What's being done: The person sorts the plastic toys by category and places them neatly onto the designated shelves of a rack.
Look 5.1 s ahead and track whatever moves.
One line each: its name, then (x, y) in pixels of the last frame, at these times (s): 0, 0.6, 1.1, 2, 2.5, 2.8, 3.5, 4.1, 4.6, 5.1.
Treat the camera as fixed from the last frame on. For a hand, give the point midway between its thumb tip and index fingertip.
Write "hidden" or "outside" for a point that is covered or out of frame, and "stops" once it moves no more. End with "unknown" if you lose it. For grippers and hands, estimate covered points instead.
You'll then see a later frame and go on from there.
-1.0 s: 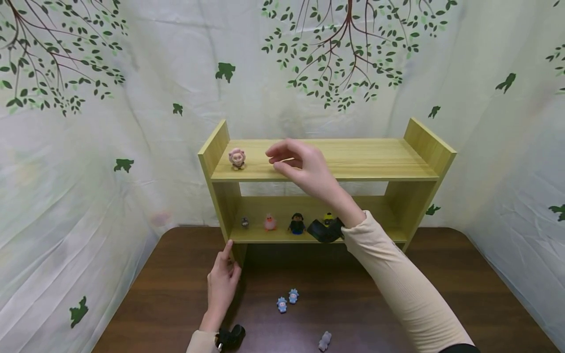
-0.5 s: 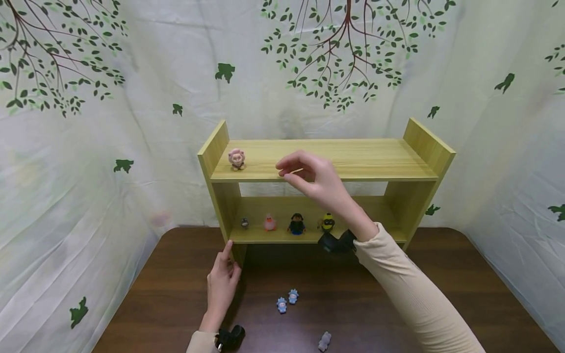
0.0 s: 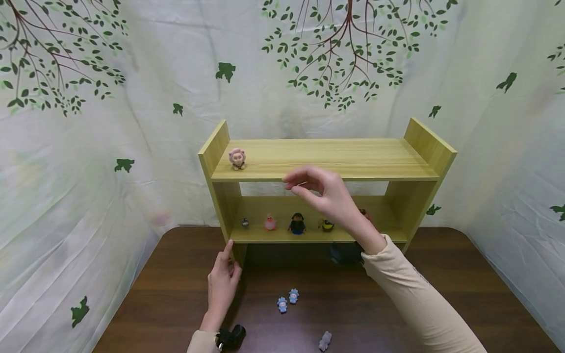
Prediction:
right hand: (280, 185) (283, 206) (285, 227) (290, 256) (294, 266) (294, 273) (291, 286) (290, 293) (285, 295) (284, 298)

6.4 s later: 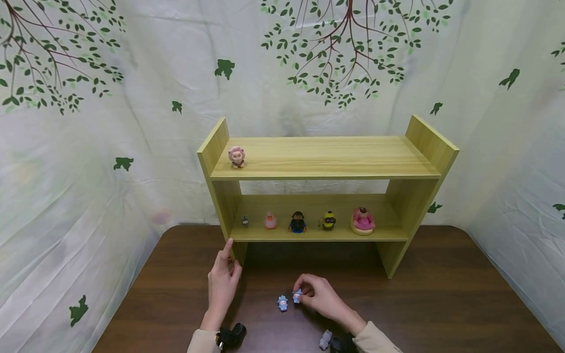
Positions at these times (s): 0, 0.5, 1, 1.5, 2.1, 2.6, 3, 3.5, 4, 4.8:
small blue toy figurine: (298, 296) (300, 291) (300, 291) (298, 292) (300, 281) (301, 268) (301, 257) (303, 245) (302, 238) (303, 222)
right hand: (287, 295) (291, 289) (290, 288) (289, 289) (292, 278) (292, 266) (292, 254) (294, 242) (294, 236) (295, 220)

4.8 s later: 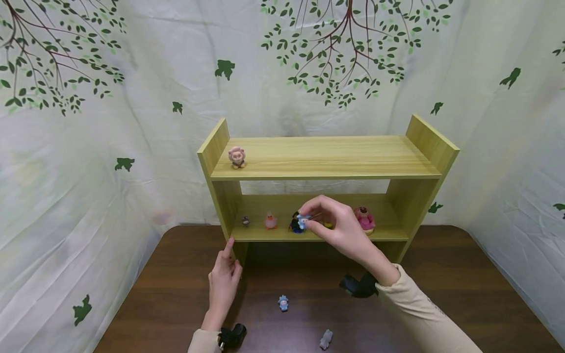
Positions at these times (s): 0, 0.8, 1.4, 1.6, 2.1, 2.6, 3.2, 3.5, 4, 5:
small blue toy figurine: (303, 222) (300, 197) (293, 180) (292, 175) (288, 163) (285, 157) (279, 155) stops
right hand: (295, 220) (293, 196) (286, 178) (284, 173) (279, 161) (276, 154) (271, 152) (270, 154) (270, 158) (285, 156)

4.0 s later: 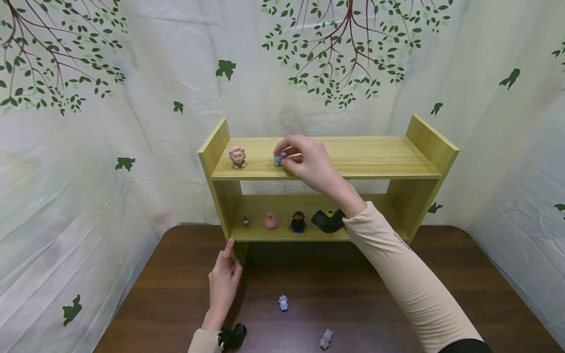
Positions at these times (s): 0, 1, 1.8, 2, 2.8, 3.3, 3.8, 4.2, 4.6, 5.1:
right hand: (270, 158) (285, 155) (302, 165) (306, 169) (314, 197) (308, 220) (299, 243) (294, 260) (291, 273) (284, 287)

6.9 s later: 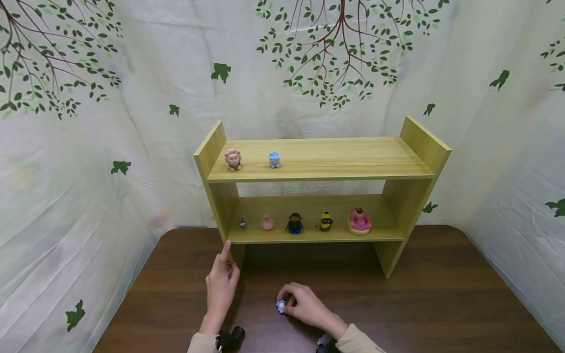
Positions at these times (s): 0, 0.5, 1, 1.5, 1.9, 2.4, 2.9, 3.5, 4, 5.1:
small blue toy figurine: (281, 306) (281, 307) (282, 307) (285, 307) (289, 301) (298, 291) (306, 280) (313, 258) (316, 238) (320, 205)
right hand: (273, 305) (274, 306) (274, 307) (277, 307) (280, 300) (288, 290) (296, 279) (303, 257) (305, 238) (312, 204)

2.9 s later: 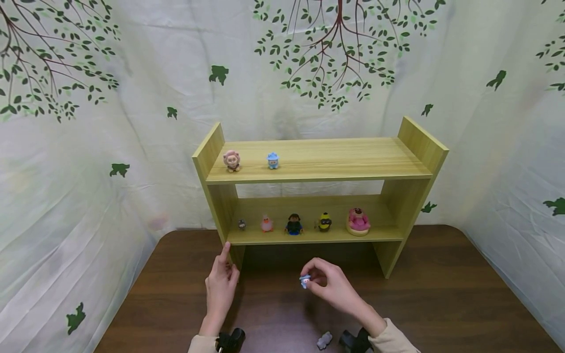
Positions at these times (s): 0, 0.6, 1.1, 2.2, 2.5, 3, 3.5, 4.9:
small blue toy figurine: (305, 281) (312, 259) (314, 239) (318, 206) (319, 198) (322, 180) (322, 167) (317, 158)
right hand: (296, 280) (302, 258) (304, 239) (310, 205) (311, 197) (313, 180) (312, 167) (307, 157)

